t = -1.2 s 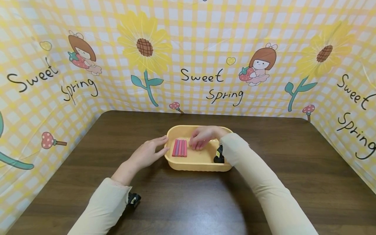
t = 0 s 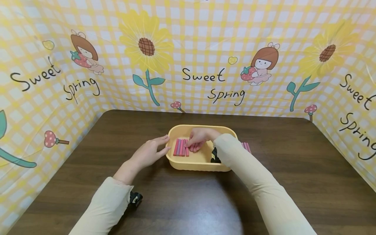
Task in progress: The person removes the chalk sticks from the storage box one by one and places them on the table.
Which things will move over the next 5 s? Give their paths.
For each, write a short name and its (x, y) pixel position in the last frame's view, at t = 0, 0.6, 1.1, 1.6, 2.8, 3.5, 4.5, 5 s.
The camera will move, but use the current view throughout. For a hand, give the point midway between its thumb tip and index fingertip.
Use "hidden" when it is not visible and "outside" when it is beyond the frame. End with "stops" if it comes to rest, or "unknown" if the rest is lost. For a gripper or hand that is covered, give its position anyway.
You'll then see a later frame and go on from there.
pink chalk stick: (187, 148) (190, 147) (193, 136) (198, 132) (224, 134) (240, 137) (254, 147) (252, 151)
right hand: (182, 147) (184, 145) (187, 136) (193, 132) (217, 133) (233, 136) (247, 145) (246, 148)

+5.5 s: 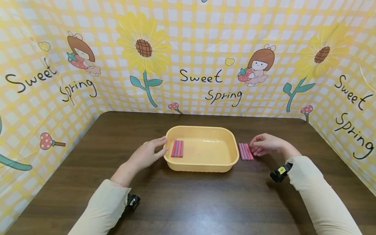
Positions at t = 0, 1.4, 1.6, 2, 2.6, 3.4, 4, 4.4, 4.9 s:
right hand: (243, 145) (210, 134) (205, 135) (198, 135) (189, 136) (182, 141) (179, 146) stops

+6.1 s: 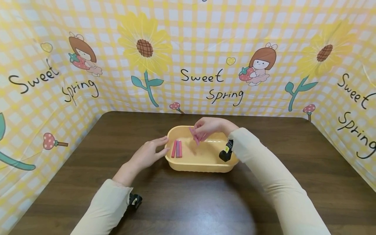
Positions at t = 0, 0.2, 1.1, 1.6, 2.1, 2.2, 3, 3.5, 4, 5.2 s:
mauve chalk stick: (194, 136) (196, 135) (211, 136) (219, 137) (232, 136) (234, 137) (249, 142) (256, 146) (256, 150) (254, 151)
right hand: (187, 135) (189, 134) (203, 135) (210, 134) (223, 133) (225, 133) (240, 138) (247, 143) stops

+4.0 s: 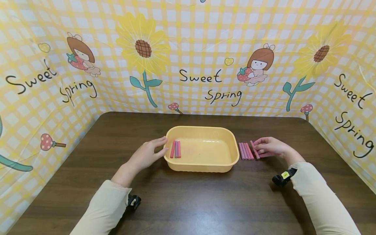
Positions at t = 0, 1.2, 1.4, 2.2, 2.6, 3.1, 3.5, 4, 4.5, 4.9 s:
right hand: (246, 146) (245, 144) (241, 140) (222, 131) (210, 131) (195, 131) (187, 134) (181, 138) (178, 144) (175, 145)

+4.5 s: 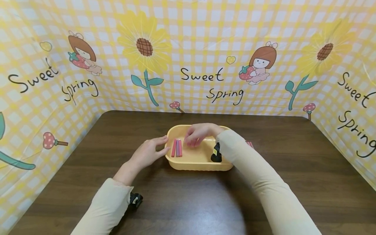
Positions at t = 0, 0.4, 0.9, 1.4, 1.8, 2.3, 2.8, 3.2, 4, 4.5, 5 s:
pink chalk stick: (180, 148) (180, 148) (180, 148) (181, 148) (184, 147) (186, 138) (192, 134) (196, 133) (208, 133) (215, 134) (223, 136)
right hand: (180, 143) (177, 144) (175, 147) (175, 146) (178, 146) (180, 138) (186, 133) (191, 133) (202, 133) (209, 134) (216, 135)

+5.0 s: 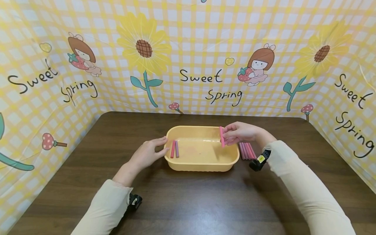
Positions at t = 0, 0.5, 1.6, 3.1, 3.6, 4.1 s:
pink chalk stick: (222, 136) (230, 136) (249, 139) (255, 150) stops
right hand: (215, 136) (224, 136) (242, 138) (248, 148) (245, 143) (233, 136)

